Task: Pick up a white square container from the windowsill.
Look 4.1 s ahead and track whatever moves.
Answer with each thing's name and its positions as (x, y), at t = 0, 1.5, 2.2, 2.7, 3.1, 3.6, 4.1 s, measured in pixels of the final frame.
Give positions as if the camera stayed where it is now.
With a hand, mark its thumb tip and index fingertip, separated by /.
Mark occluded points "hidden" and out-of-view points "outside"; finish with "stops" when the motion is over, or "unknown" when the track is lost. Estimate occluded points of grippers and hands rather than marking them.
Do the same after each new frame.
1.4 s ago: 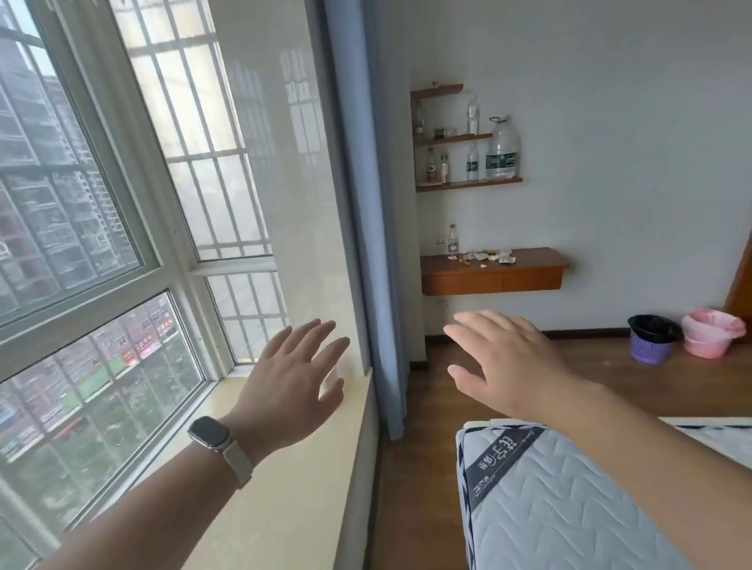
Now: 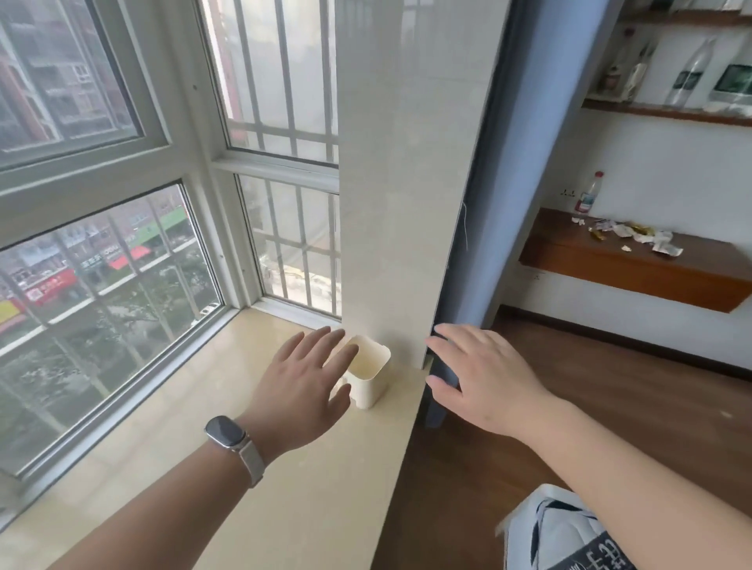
white square container: (365, 370) (365, 370) (364, 371) (368, 366) (383, 345) (458, 342) (542, 338)
left hand: (341, 392)/(341, 359) (344, 367)/(333, 371) (357, 376)/(353, 380) (364, 374)/(358, 377) (378, 348)/(372, 359) (447, 335)/(442, 347) (533, 327)/(529, 333)
right hand: (432, 379)/(434, 349) (395, 319)/(391, 314) (386, 352)/(385, 350) (388, 349)/(381, 346) (409, 335)/(400, 326) (486, 343)/(480, 330) (573, 342)/(576, 333)

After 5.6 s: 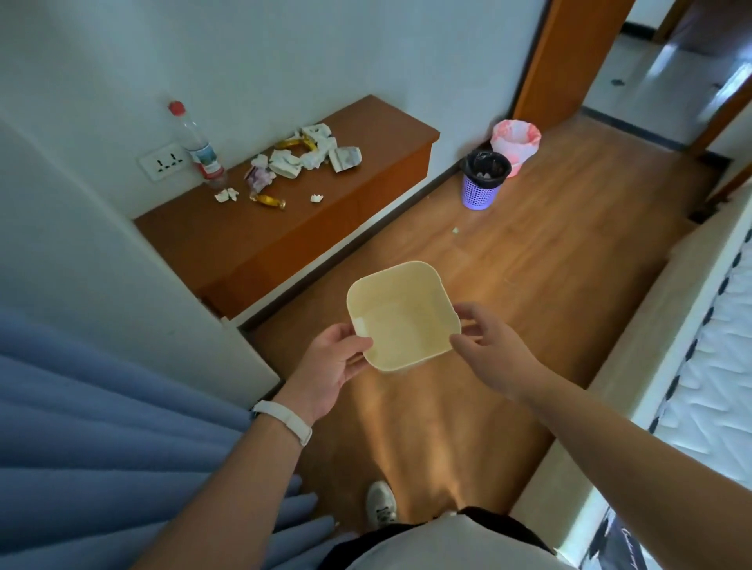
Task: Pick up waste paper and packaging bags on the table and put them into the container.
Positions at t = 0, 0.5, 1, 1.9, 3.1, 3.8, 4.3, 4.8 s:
white square container: (402, 315) (417, 251) (459, 166) (350, 106) (306, 118) (304, 124) (295, 106) (307, 112)
white and blue packaging bag: (344, 157) (344, 157) (344, 157) hidden (343, 160) (343, 156) (306, 61) (310, 124)
left hand: (369, 336)/(372, 328) (385, 272)/(387, 267) (437, 188)/(434, 187) (337, 129)/(337, 126) (310, 130)/(308, 129) (308, 135)/(303, 139) (296, 117)/(293, 120) (309, 119)/(302, 127)
right hand: (450, 334)/(443, 309) (457, 265)/(450, 244) (499, 169)/(491, 156) (379, 100)/(371, 91) (342, 143)/(338, 146) (344, 144)/(337, 147) (314, 56)/(309, 50) (317, 98)/(313, 100)

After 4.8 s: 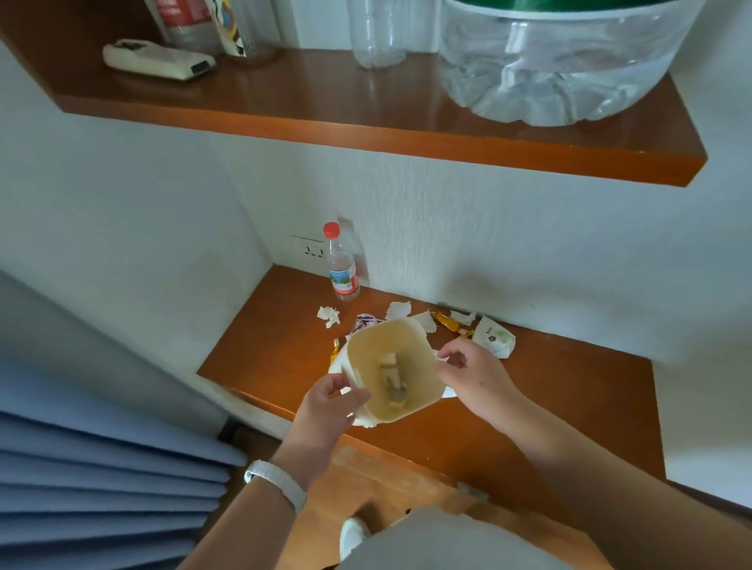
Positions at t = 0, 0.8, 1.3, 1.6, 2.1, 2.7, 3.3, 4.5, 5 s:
white square container: (392, 370) (378, 365) (386, 345) (396, 339) (370, 347) (403, 333) (425, 325) (384, 343) (367, 356)
white and blue packaging bag: (394, 378) (376, 377) (380, 356) (390, 356) (358, 345) (394, 330) (421, 319) (372, 346) hidden
long white tissue strip: (449, 391) (454, 397) (457, 343) (415, 327) (369, 365) (402, 355) (428, 346) (386, 367) (367, 383)
flattened white printed paper cup: (493, 337) (493, 337) (493, 337) (493, 337) (493, 337) (491, 337) (487, 345) (372, 322) (363, 354)
left hand: (371, 387)/(363, 381) (355, 386)/(353, 382) (363, 362)/(358, 358) (372, 355)/(369, 351) (350, 363)/(347, 356) (377, 349)/(373, 345) (406, 338)/(397, 338) (360, 354)/(357, 354) (336, 373)/(337, 372)
right hand: (435, 363)/(437, 355) (458, 392)/(458, 385) (477, 341)/(474, 336) (431, 325)/(428, 321) (385, 358)/(388, 349) (495, 338)/(506, 329) (495, 347)/(505, 334) (379, 317)/(369, 316) (391, 314)/(391, 310)

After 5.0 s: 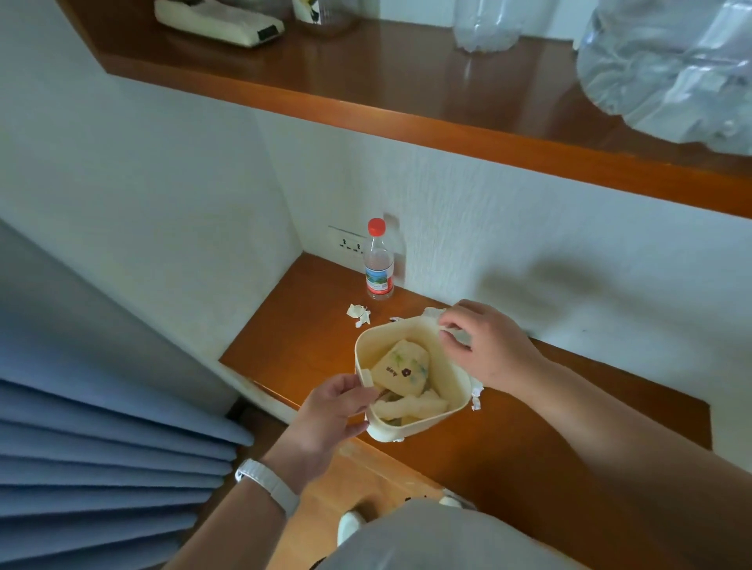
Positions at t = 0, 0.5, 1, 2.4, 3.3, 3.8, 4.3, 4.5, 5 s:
white square container: (411, 375) (396, 362) (391, 368) (399, 348) (365, 356) (379, 352) (393, 342) (387, 339) (396, 341)
long white tissue strip: (410, 407) (398, 393) (396, 398) (403, 379) (372, 384) (383, 381) (397, 372) hidden hidden
flattened white printed paper cup: (402, 368) (390, 356) (384, 363) (388, 340) (352, 348) (367, 343) (375, 331) (380, 328) (388, 330)
white tissue piece: hidden (466, 381) (460, 384) (412, 352) (375, 359) (391, 353) hidden hidden hidden
flattened white printed paper cup: hidden (449, 351) (449, 351) (449, 351) (432, 360) (456, 317) (406, 333) (395, 364) (397, 376)
left hand: (377, 391)/(376, 388) (363, 382)/(367, 379) (359, 393)/(364, 390) (372, 366)/(374, 366) (339, 381)/(340, 381) (351, 371)/(352, 372) (364, 354)/(364, 355) (362, 355)/(362, 354) (370, 357)/(369, 355)
right hand: (443, 332)/(443, 328) (472, 392)/(469, 367) (473, 385)/(464, 376) (455, 334)/(452, 320) (442, 361)/(448, 346) (465, 317)/(469, 317) (419, 330)/(419, 327) (420, 357)/(414, 358) (405, 374)/(390, 351)

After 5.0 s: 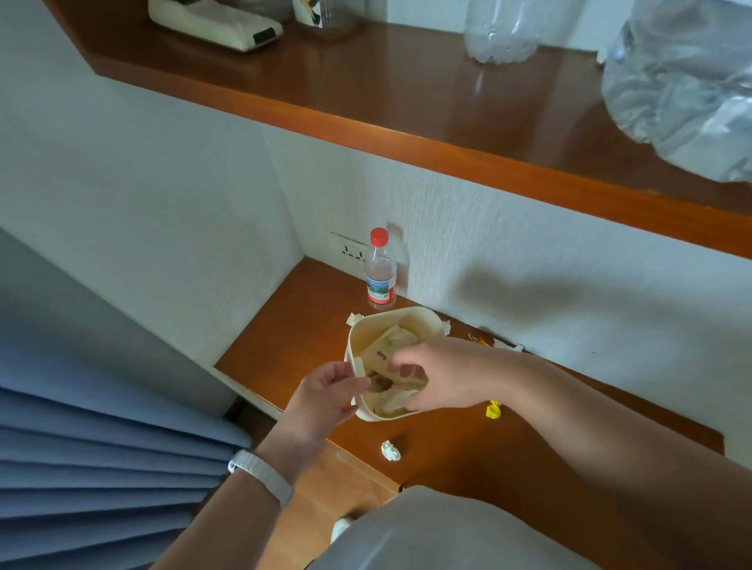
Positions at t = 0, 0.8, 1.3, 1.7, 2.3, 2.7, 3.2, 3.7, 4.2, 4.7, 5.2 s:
white square container: (395, 362) (409, 368) (415, 378) (417, 381) (417, 360) (405, 350) (400, 342) (404, 343) (426, 350) (438, 346) (425, 357)
flattened white printed paper cup: (387, 350) (398, 356) (403, 366) (404, 371) (404, 347) hidden hidden hidden hidden hidden hidden
white tissue piece: hidden (421, 369) (427, 379) (429, 384) (427, 361) hidden hidden hidden hidden hidden hidden
flattened white printed paper cup: (395, 398) (414, 404) (425, 416) (425, 421) (420, 396) (409, 385) (403, 372) (409, 375) (431, 383) (442, 379) (425, 391)
yellow candy wrapper: (493, 410) (498, 397) (496, 403) (500, 409) (471, 320) (410, 340) (400, 355) (407, 359) (429, 366) (440, 362) (423, 375)
small white paper scrap: (508, 346) (508, 346) (508, 346) (508, 346) (508, 346) (508, 346) (505, 346) (504, 347) (514, 367) (509, 306) (417, 357)
left hand: (367, 378)/(366, 375) (376, 382)/(375, 380) (385, 397)/(385, 395) (386, 404)/(387, 402) (384, 373)/(385, 372) (378, 362)/(378, 360) (370, 353)/(369, 351) (375, 358)/(376, 357) (398, 365)/(396, 362) (407, 358)/(405, 356) (392, 369)/(392, 366)
right hand: (403, 400)/(388, 373) (505, 413)/(490, 385) (504, 405)/(505, 397) (504, 415)/(506, 409) (472, 335)/(474, 323) (419, 346)/(417, 338) (492, 354)/(493, 337) (505, 365)/(508, 346) (517, 375)/(518, 374) (513, 321)/(512, 323) (444, 326)/(437, 319)

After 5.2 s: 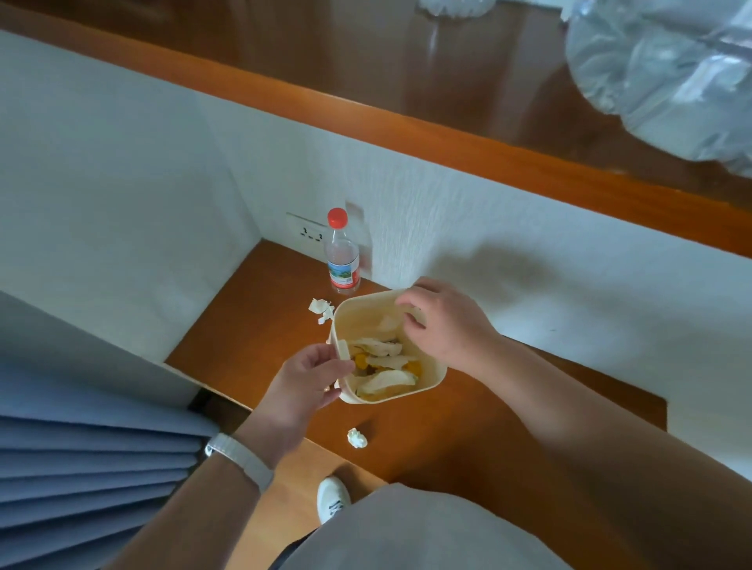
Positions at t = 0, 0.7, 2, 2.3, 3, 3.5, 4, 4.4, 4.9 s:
white square container: (387, 346) (359, 343) (377, 347) (369, 349) (367, 340) (379, 340) (365, 344) (348, 345) (329, 337)
flattened white printed paper cup: (387, 381) (363, 378) (376, 380) (369, 382) (368, 372) (379, 373) (365, 377) (347, 376) (328, 367)
yellow candy wrapper: (384, 365) (359, 363) (374, 365) (366, 367) (366, 359) (377, 359) (363, 362) (346, 362) (322, 354)
small white paper scrap: (378, 346) (352, 346) (368, 347) hidden hidden hidden hidden hidden hidden
square white paper scrap: (425, 341) (425, 341) (389, 306) (377, 331) (362, 328) (371, 328) (360, 332) (343, 331) (319, 329)
golden orange candy wrapper: hidden hidden hidden hidden (453, 331) (457, 336) (433, 305) (362, 308) (346, 337)
left hand: (352, 360)/(352, 356) (327, 361)/(327, 359) (346, 361)/(342, 358) (337, 363)/(336, 359) (335, 353)/(335, 351) (346, 353)/(344, 350) (334, 356)/(331, 353) (312, 357)/(315, 354) (294, 348)/(295, 347)
right hand: (405, 313)/(398, 305) (436, 348)/(439, 324) (402, 312)/(399, 310) (379, 321)/(383, 304) (449, 348)/(460, 332) (460, 351)/(469, 343) (443, 316)/(442, 313) (378, 318)/(378, 310) (359, 310)/(361, 298)

